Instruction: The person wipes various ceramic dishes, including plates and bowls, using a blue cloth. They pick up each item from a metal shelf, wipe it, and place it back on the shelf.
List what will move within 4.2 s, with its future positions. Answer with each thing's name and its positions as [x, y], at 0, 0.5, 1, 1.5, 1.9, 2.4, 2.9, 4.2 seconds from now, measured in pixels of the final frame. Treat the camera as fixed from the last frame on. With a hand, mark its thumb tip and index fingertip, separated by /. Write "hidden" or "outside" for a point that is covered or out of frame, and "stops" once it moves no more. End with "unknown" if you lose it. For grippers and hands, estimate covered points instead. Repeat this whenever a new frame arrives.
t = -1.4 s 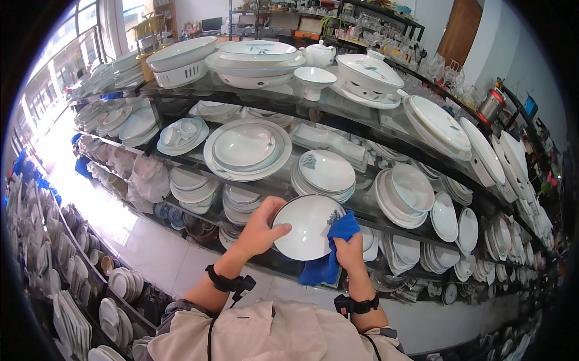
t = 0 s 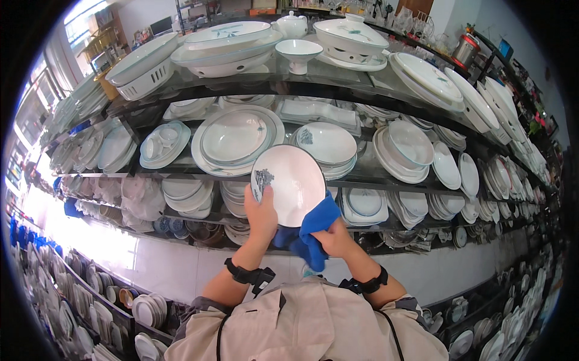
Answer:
blue cloth: [312, 230] [350, 195] [354, 179] [357, 170] [353, 169] [349, 166] [348, 165] [288, 158]
dark-rimmed white bowl with blue pattern: [289, 185] [314, 180] [323, 150] [327, 145] [324, 148] [323, 148] [322, 147] [327, 141]
left hand: [268, 186]/[265, 181] [298, 170]/[295, 163] [302, 148]/[295, 141] [310, 147]/[301, 136] [304, 150]/[300, 142] [303, 150]/[298, 147] [302, 147]/[298, 145] [213, 161]/[202, 161]
right hand: [307, 226]/[306, 212] [351, 186]/[338, 177] [351, 164]/[347, 161] [351, 147]/[353, 150] [346, 150]/[351, 151] [346, 149]/[348, 150] [345, 148]/[347, 149] [277, 147]/[280, 144]

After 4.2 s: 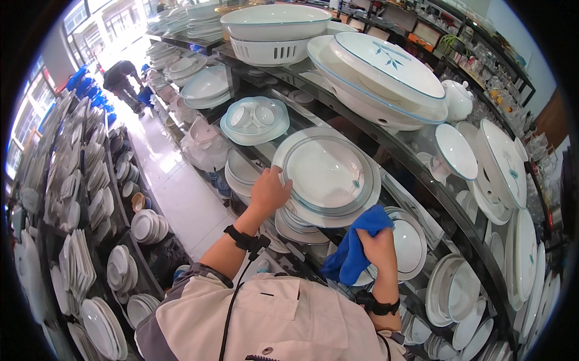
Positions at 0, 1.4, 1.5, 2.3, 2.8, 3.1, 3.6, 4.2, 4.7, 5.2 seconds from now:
blue cloth: [356, 244] [343, 228] [343, 229] [322, 251] [332, 274] [323, 301] [330, 307] [302, 298] [269, 284] [244, 278]
large white deep plate with flower motif: [324, 171] [327, 178] [327, 178] [296, 202] [296, 289] [313, 300] [299, 303] [285, 309] [239, 258] [243, 230]
left hand: [288, 180]/[278, 171] [300, 169]/[293, 159] [300, 169]/[294, 160] [250, 192]/[280, 179] [262, 287]/[288, 259] [276, 293]/[293, 264] [255, 309]/[282, 273] [250, 300]/[288, 262] [194, 253]/[231, 227] [205, 234]/[227, 214]
right hand: [356, 226]/[361, 222] [346, 209]/[355, 213] [347, 209]/[354, 211] [320, 242]/[329, 237] [304, 288]/[320, 263] [272, 319]/[278, 288] [312, 323]/[322, 302] [263, 303]/[279, 273] [291, 264]/[302, 254] [264, 274]/[274, 258]

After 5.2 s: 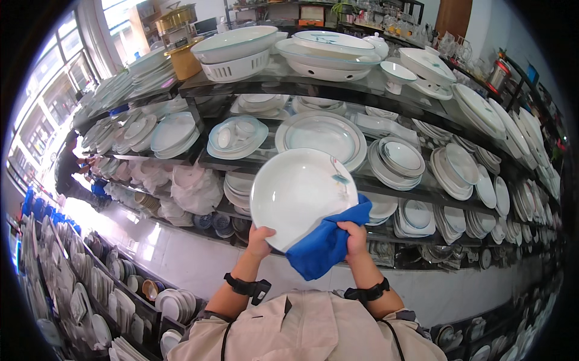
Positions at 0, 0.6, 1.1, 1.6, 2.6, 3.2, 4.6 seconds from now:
blue cloth: [326, 242] [331, 237] [314, 246] [374, 256] [427, 239] [392, 240] [339, 205]
large white deep plate with flower motif: [303, 200] [291, 220] [299, 183] [357, 205] [402, 198] [350, 196] [306, 174]
left hand: [269, 230]/[274, 206] [267, 205]/[262, 197] [286, 191]/[286, 187] [319, 203]/[310, 179] [389, 206]/[381, 199] [322, 201]/[312, 194] [278, 182]/[271, 173]
right hand: [340, 222]/[337, 209] [329, 235]/[330, 213] [308, 248]/[315, 212] [386, 242]/[383, 222] [433, 220]/[417, 209] [394, 213]/[380, 213] [342, 182]/[346, 180]

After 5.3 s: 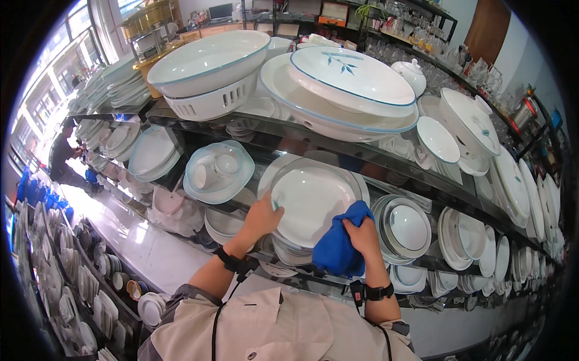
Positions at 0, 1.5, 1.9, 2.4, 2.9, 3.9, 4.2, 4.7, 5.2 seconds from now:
blue cloth: [340, 244] [336, 235] [337, 234] [341, 236] [294, 227] [243, 224] [240, 224] [235, 219] [220, 198]
small white cup: [204, 175] [204, 175] [204, 175] [204, 175] [204, 175] [206, 175] [205, 176] [201, 179] [197, 196]
left hand: [281, 209]/[271, 192] [282, 199]/[272, 186] [285, 194]/[270, 186] [258, 194]/[247, 185] [208, 191]/[197, 176] [220, 188]/[200, 162] [218, 186]/[199, 163] [214, 193]/[197, 165] [202, 211]/[199, 175]
right hand: [345, 218]/[353, 217] [341, 210]/[350, 214] [345, 210]/[352, 212] [346, 213]/[350, 210] [289, 206]/[299, 202] [238, 211]/[250, 207] [236, 212]/[248, 207] [235, 210]/[244, 201] [212, 209]/[216, 195]

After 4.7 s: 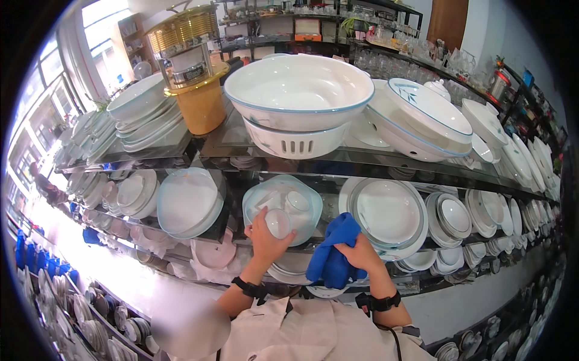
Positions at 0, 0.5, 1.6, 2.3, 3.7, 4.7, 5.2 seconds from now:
blue cloth: [334, 254] [311, 238] [352, 259] [405, 298] [327, 324] [297, 320] [276, 330]
small white cup: [277, 223] [290, 242] [331, 276] [396, 323] [312, 347] [266, 345] [252, 328]
left hand: [294, 234]/[266, 208] [294, 256]/[287, 218] [328, 291]/[344, 255] [390, 330]/[408, 306] [304, 354]/[310, 314] [267, 358]/[268, 328] [262, 333]/[239, 322]
right hand: [334, 245]/[336, 234] [305, 251]/[303, 236] [342, 277]/[339, 262] [397, 303]/[397, 295] [317, 333]/[317, 322] [285, 327]/[290, 307] [268, 330]/[275, 308]

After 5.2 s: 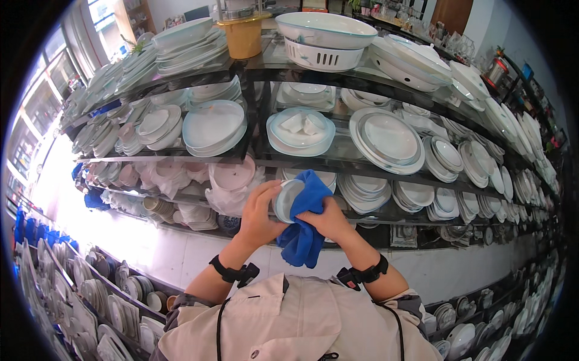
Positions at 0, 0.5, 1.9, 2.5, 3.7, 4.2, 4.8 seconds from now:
blue cloth: [305, 217] [309, 214] [353, 200] [391, 188] [417, 159] [415, 161] [413, 163]
small white cup: [288, 201] [284, 210] [335, 193] [383, 175] [411, 135] [413, 140] [400, 138]
left hand: [293, 214]/[279, 185] [288, 232]/[287, 187] [332, 214]/[344, 169] [378, 194]/[387, 149] [416, 153]/[406, 121] [415, 155]/[411, 124] [404, 152]/[396, 124]
right hand: [298, 212]/[304, 195] [296, 217]/[301, 200] [343, 197]/[352, 183] [386, 181]/[392, 170] [424, 147]/[417, 143] [421, 148]/[413, 143] [424, 149]/[420, 146]

